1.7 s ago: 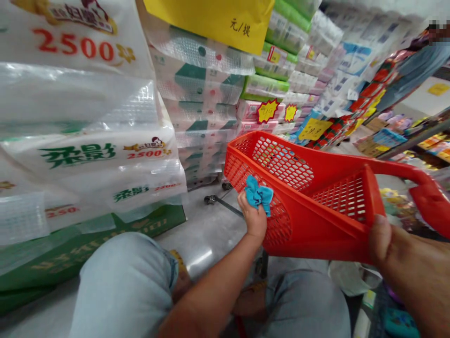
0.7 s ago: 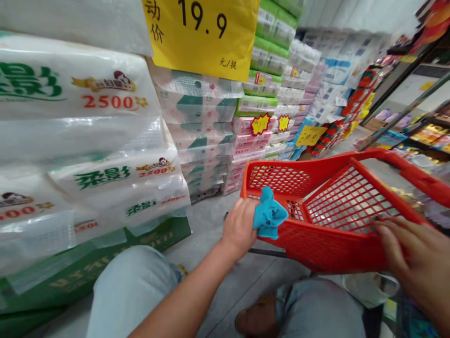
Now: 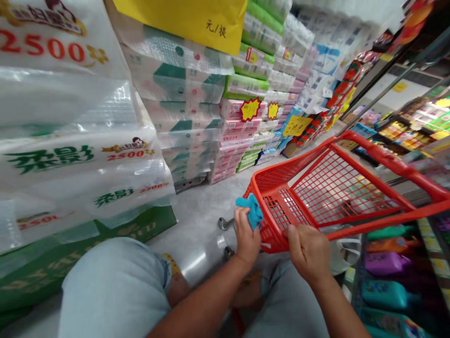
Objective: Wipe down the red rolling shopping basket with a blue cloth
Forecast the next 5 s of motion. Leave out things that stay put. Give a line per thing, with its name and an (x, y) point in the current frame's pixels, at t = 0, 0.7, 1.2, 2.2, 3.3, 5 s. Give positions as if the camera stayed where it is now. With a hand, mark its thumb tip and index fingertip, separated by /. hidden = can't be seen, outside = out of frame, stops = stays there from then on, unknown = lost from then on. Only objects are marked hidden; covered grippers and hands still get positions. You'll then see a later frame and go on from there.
red rolling shopping basket: (320, 195) (306, 202) (301, 189) (279, 174) (275, 181) hidden
blue cloth: (251, 210) (237, 205) (253, 227) (258, 225) (248, 197) (229, 139)
left hand: (253, 224)/(252, 211) (235, 205)/(238, 195) (250, 231)/(252, 216) (256, 212)/(254, 209) (247, 202)/(244, 188) (232, 150)/(227, 134)
right hand: (289, 227)/(288, 241) (301, 262)/(309, 279) (271, 231)/(275, 241) (285, 221)/(288, 249) (287, 239)/(291, 264) unknown

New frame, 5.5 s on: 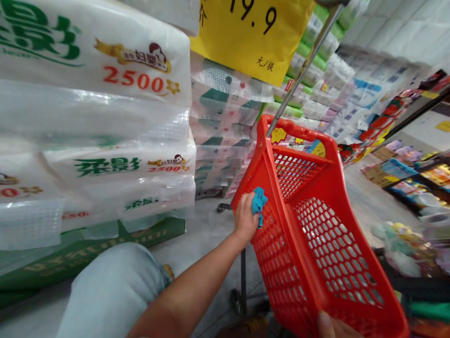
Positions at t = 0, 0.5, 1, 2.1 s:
red rolling shopping basket: hidden (303, 224) (298, 212) (304, 206)
blue cloth: (259, 203) (284, 287) (251, 229) (258, 206)
left hand: (252, 208)/(252, 192) (275, 283)/(275, 263) (253, 228)/(248, 220) (252, 212)/(246, 198)

